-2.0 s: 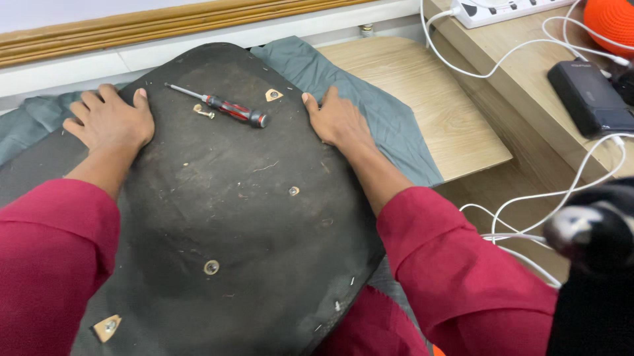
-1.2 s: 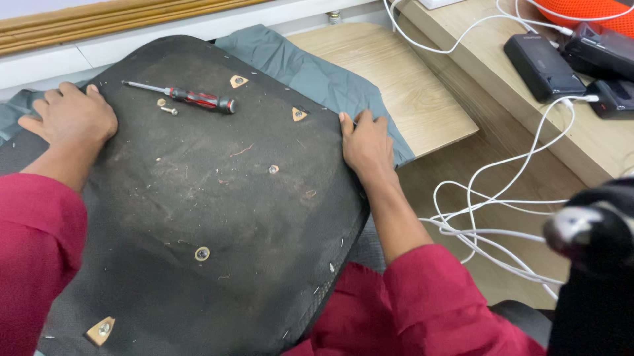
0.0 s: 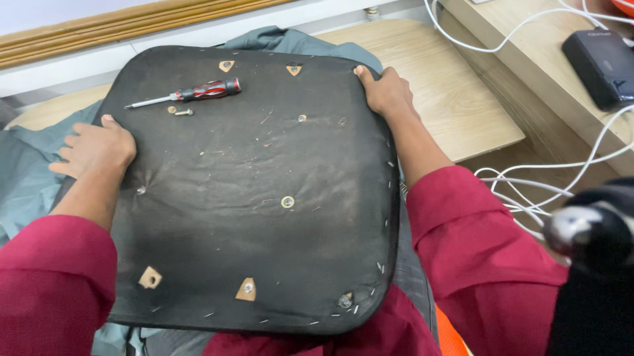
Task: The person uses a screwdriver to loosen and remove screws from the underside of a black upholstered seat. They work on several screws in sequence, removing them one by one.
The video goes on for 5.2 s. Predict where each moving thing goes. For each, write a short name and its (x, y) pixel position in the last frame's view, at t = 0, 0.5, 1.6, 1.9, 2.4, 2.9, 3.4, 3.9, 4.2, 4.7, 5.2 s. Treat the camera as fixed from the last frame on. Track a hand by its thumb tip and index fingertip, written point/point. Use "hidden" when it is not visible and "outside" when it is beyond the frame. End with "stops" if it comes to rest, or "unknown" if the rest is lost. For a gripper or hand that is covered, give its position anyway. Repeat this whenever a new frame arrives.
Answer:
black upholstered seat: (248, 183) (253, 186) (245, 182) (243, 177) (221, 169) (216, 171) (210, 173) (207, 159) (204, 168) (222, 184) (222, 184)
red and black screwdriver: (190, 94) (190, 94) (190, 94) (190, 94) (190, 94) (190, 94) (190, 94) (190, 94) (190, 94) (190, 94) (174, 68)
gray-green cloth: (312, 45) (312, 45) (393, 62) (411, 77) stops
left hand: (109, 117)/(79, 131) (155, 75)/(144, 70) (206, 41)/(201, 48) (182, 37)/(179, 40) (190, 64)/(186, 64) (187, 63)/(183, 64) (190, 59)/(188, 58) (206, 51)/(201, 63) (205, 52)/(200, 64) (197, 61)/(194, 65) (192, 65)/(184, 57)
right hand: (360, 69)/(386, 78) (358, 50)/(359, 49) (396, 29)/(405, 19) (306, 71)/(321, 54) (286, 73)/(302, 50) (284, 58)/(295, 36) (331, 41)/(333, 40) (320, 38)/(323, 35) (318, 39)/(319, 36) (239, 94)/(244, 59) (252, 96)/(252, 72)

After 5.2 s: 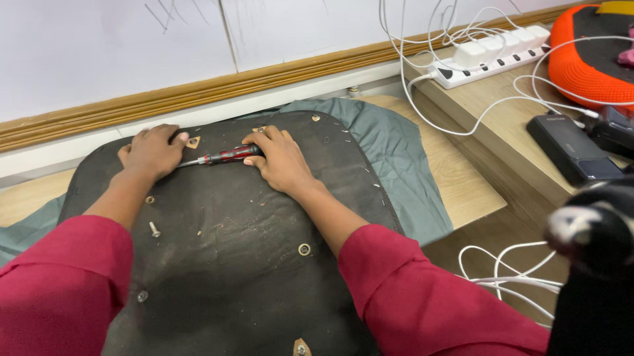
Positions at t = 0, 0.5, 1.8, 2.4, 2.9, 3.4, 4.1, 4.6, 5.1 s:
red and black screwdriver: (218, 158) (239, 141) (176, 78) (156, 79) (152, 77) (147, 75) (145, 61) (125, 64) (132, 75)
left hand: (187, 134)/(178, 127) (189, 140)/(174, 132) (195, 148)/(190, 137) (194, 140)/(185, 141) stops
right hand: (245, 160)/(244, 140) (272, 145)/(270, 127) (179, 85)/(178, 34) (160, 86)/(152, 32) (156, 86)/(144, 34) (156, 85)/(137, 37) (141, 69)/(138, 36) (125, 74)/(105, 35) (121, 81)/(108, 37)

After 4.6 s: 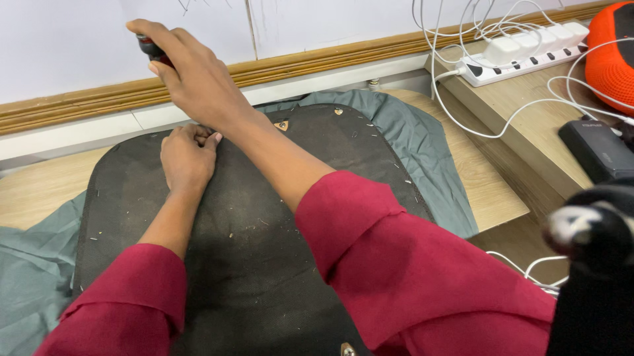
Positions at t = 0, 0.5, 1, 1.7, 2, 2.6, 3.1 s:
red and black screwdriver: (160, 57) (170, 70) (167, 57) (176, 58) (184, 60) (173, 55) (171, 61)
right hand: (152, 65)/(133, 22) (148, 74)/(138, 25) (166, 63)/(145, 20) (177, 61)/(158, 21) (181, 64)/(168, 17) (175, 60)/(161, 16) (169, 66)/(150, 24)

